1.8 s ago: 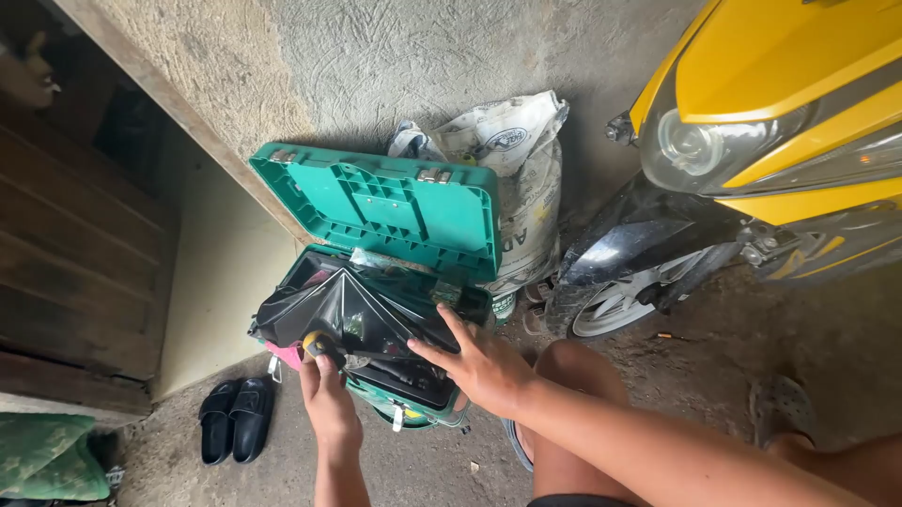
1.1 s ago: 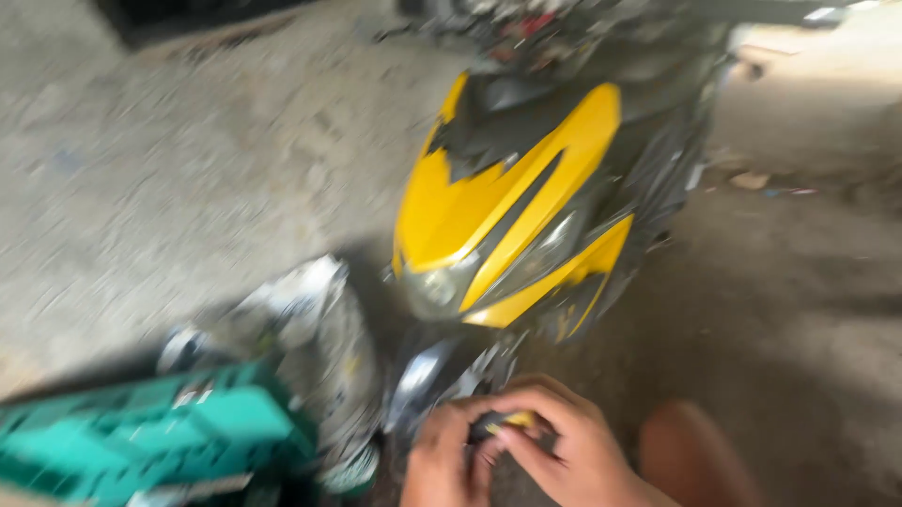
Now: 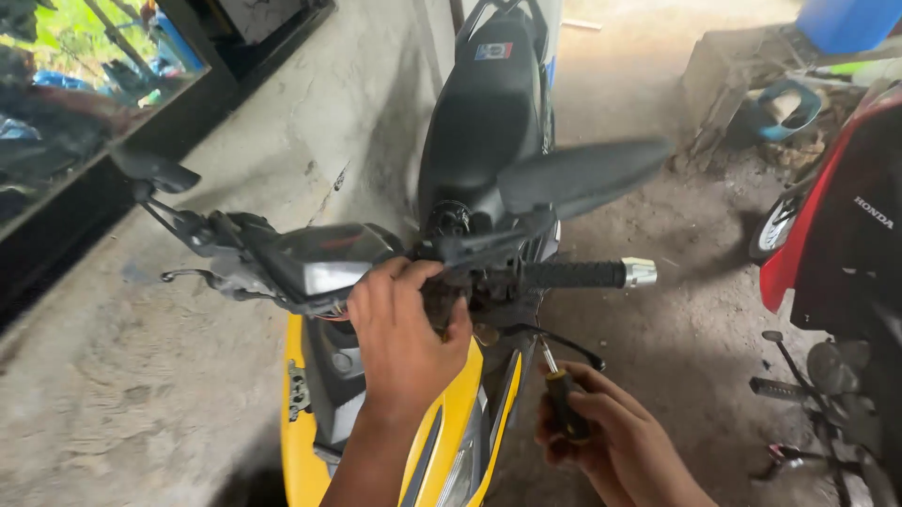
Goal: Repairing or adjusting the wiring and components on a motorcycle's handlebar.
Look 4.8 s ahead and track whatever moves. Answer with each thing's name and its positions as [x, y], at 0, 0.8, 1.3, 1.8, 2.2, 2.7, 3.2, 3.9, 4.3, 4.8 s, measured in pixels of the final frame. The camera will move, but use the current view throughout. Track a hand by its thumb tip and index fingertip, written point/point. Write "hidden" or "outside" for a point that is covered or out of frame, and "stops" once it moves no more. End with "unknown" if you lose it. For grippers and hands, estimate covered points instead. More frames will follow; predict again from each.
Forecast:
yellow and black screwdriver: [562, 394] [514, 295] [504, 292] [505, 290] [506, 293] [499, 286] [497, 288] [493, 288] [489, 288] [500, 286]
left hand: [455, 303]/[430, 264] [526, 201]/[510, 214] [522, 201]/[498, 215] [528, 200]/[508, 214] [529, 203]/[500, 213] [524, 201]/[496, 215] [513, 205]/[485, 224] [506, 202]/[486, 222] [504, 204]/[483, 225] [464, 169]/[462, 169]
right hand: [576, 392]/[548, 373] [518, 292]/[503, 289] [510, 286]/[498, 281] [511, 283]/[499, 281] [512, 284]/[500, 286] [489, 282]/[500, 286] [504, 283]/[504, 289] [481, 285]/[501, 290] [476, 279]/[497, 295] [491, 278]/[500, 288]

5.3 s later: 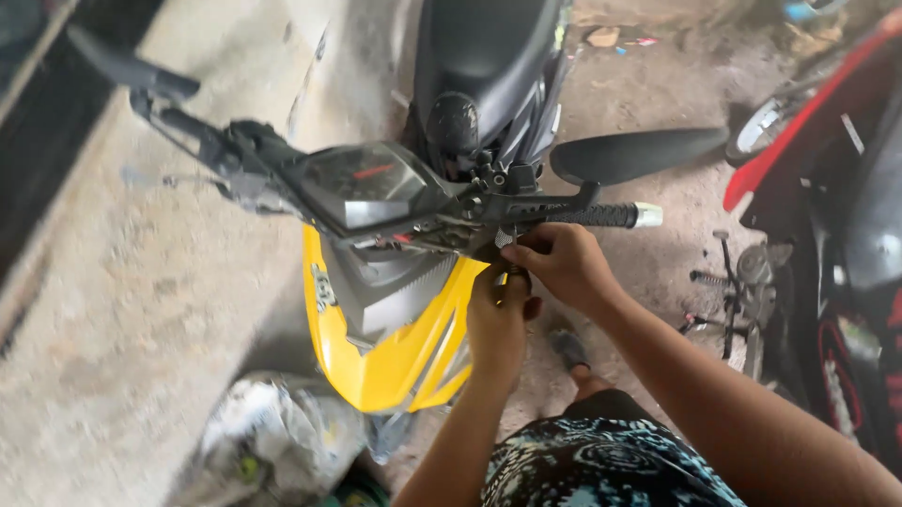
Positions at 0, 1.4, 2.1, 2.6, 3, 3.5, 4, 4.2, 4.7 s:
yellow and black screwdriver: [510, 270] [515, 299] [501, 293] [499, 292] [508, 288] [504, 290] [496, 286] [490, 287] [493, 295]
left hand: [515, 276]/[514, 261] [532, 298]/[500, 271] [519, 292]/[480, 273] [517, 292]/[485, 270] [526, 290]/[499, 275] [527, 287]/[494, 272] [512, 293]/[489, 265] [501, 282]/[476, 269] [516, 284]/[482, 278]
right hand: [511, 250]/[522, 247] [529, 256]/[501, 214] [528, 254]/[500, 213] [525, 253]/[503, 217] [527, 248]/[505, 213] [523, 249]/[501, 220] stops

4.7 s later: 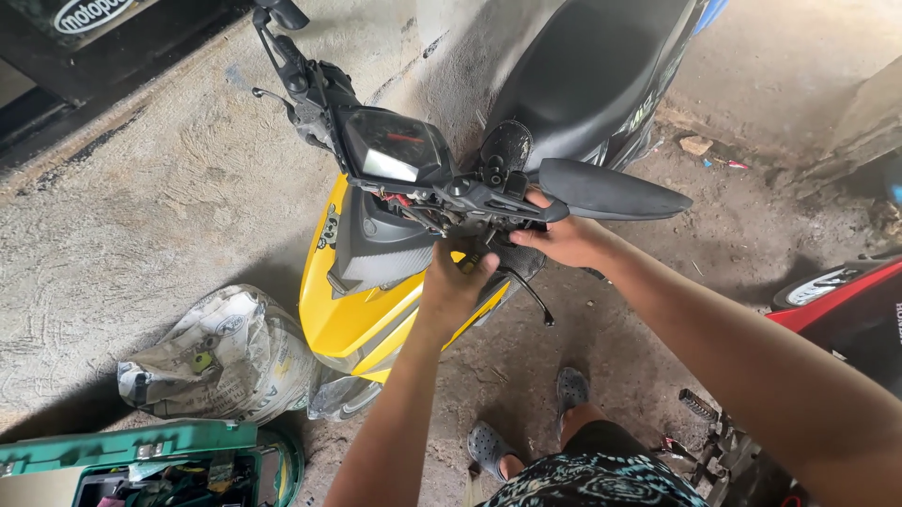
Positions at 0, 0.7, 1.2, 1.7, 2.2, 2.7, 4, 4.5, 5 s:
yellow and black screwdriver: [469, 258] [465, 249] [462, 248] [462, 249] [466, 257] [484, 260] [490, 254] [484, 260] [481, 258]
left hand: [492, 256]/[467, 241] [477, 252]/[461, 241] [462, 251]/[451, 240] [479, 250]/[455, 243] [469, 260]/[457, 259] [467, 260]/[475, 263] [499, 269]/[482, 231] [498, 268]/[491, 253] [495, 254]/[480, 233]

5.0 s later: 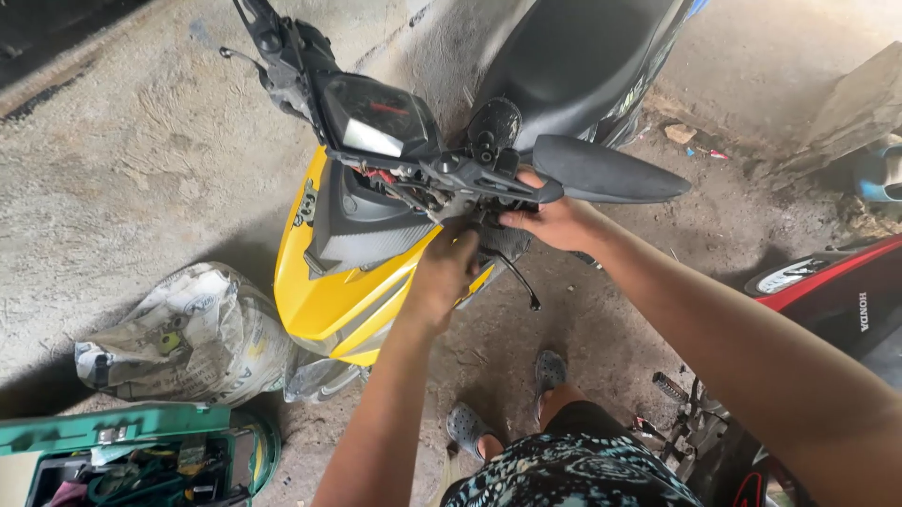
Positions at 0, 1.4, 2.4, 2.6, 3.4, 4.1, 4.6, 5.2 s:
yellow and black screwdriver: [468, 238] [476, 233] [472, 235] [473, 233] [477, 236] [463, 233] [480, 228] [486, 230]
left hand: [483, 233]/[468, 212] [484, 246]/[469, 215] [482, 238]/[482, 236] [482, 244]/[468, 204] [496, 233]/[478, 212] [481, 219]/[471, 215] [485, 237]/[473, 208] [486, 237]/[474, 205]

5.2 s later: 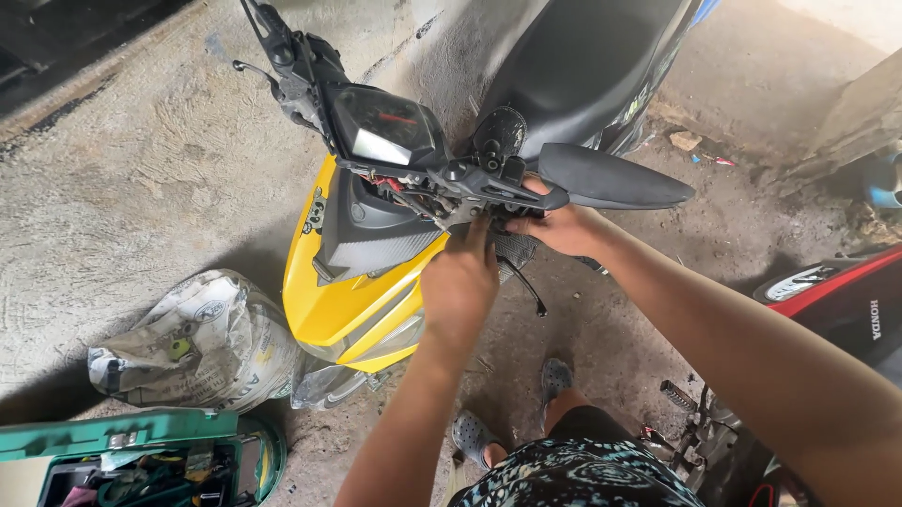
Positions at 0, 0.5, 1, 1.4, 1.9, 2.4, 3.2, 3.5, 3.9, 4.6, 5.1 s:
yellow and black screwdriver: [486, 237] [461, 276] [439, 311] [462, 273] [460, 271] [465, 267] [460, 268] [462, 267] [463, 268] [466, 265] [463, 259]
left hand: [486, 243]/[475, 212] [477, 254]/[468, 221] [450, 316]/[438, 306] [472, 271]/[466, 258] [439, 262]/[463, 256] [442, 260]/[465, 253] [436, 262]/[460, 249] [441, 264]/[460, 247] [444, 264]/[462, 248] [450, 251]/[463, 261] [464, 267]/[466, 267]
right hand: [508, 229]/[504, 192] [506, 229]/[502, 186] [506, 227]/[504, 193] [505, 231]/[499, 197] [503, 229]/[502, 204] [505, 233]/[499, 195] [513, 230]/[506, 229] [516, 227]/[507, 224] [515, 226]/[509, 224] [512, 228]/[508, 209] [497, 232]/[491, 195]

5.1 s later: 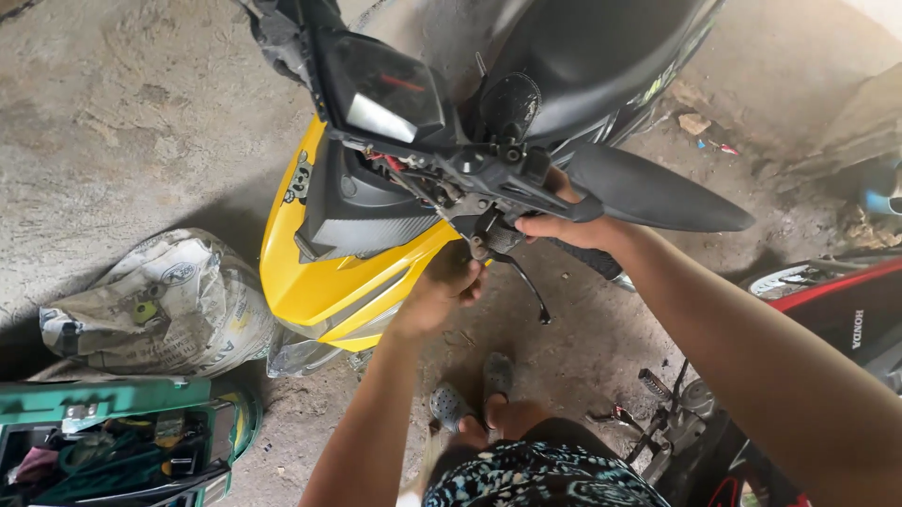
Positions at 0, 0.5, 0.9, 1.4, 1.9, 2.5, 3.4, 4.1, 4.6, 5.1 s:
right hand: [517, 226]/[512, 180] [525, 232]/[520, 176] [521, 223]/[526, 199] [521, 222]/[529, 209] [524, 224]/[528, 198] [526, 231]/[528, 196] [527, 230]/[535, 216] [527, 232]/[532, 198] [529, 232]/[532, 206] [529, 231]/[536, 212]

